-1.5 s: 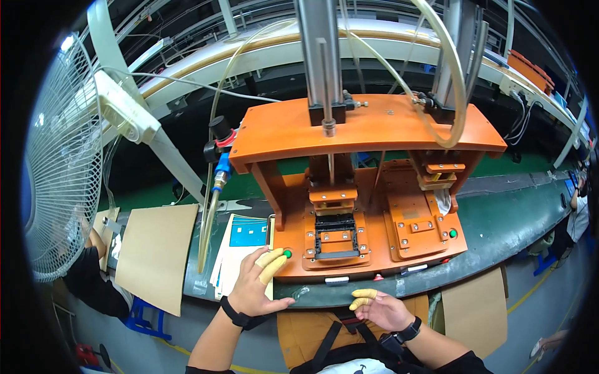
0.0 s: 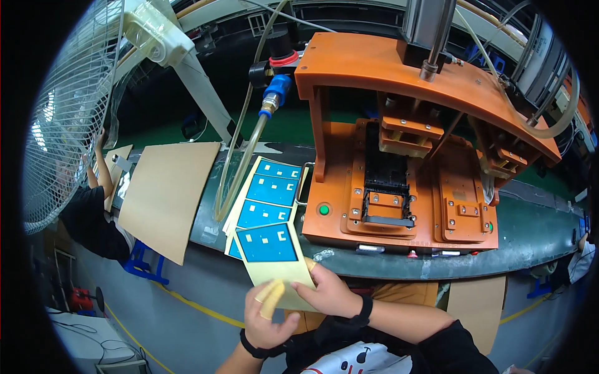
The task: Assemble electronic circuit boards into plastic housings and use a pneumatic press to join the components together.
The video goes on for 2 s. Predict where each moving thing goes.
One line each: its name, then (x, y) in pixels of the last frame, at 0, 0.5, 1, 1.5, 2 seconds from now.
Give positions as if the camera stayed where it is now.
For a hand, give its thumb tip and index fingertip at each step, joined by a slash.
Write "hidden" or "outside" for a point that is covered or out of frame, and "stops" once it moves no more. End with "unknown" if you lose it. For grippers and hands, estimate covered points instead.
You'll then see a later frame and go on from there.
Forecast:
pale yellow backing sheet: (277, 267) (339, 286) (395, 300) (439, 336) (434, 324)
blue adhesive film with cutouts: (267, 243) (331, 271) (363, 286) (392, 298) (392, 298)
left hand: (303, 315)/(288, 289) (331, 305)/(328, 295) (354, 310)/(354, 303) (350, 304)/(346, 298) (350, 300)/(349, 295)
right hand: (296, 284)/(290, 264) (350, 310)/(341, 291) (401, 322)/(397, 310) (433, 345)/(427, 341) (433, 339)/(420, 343)

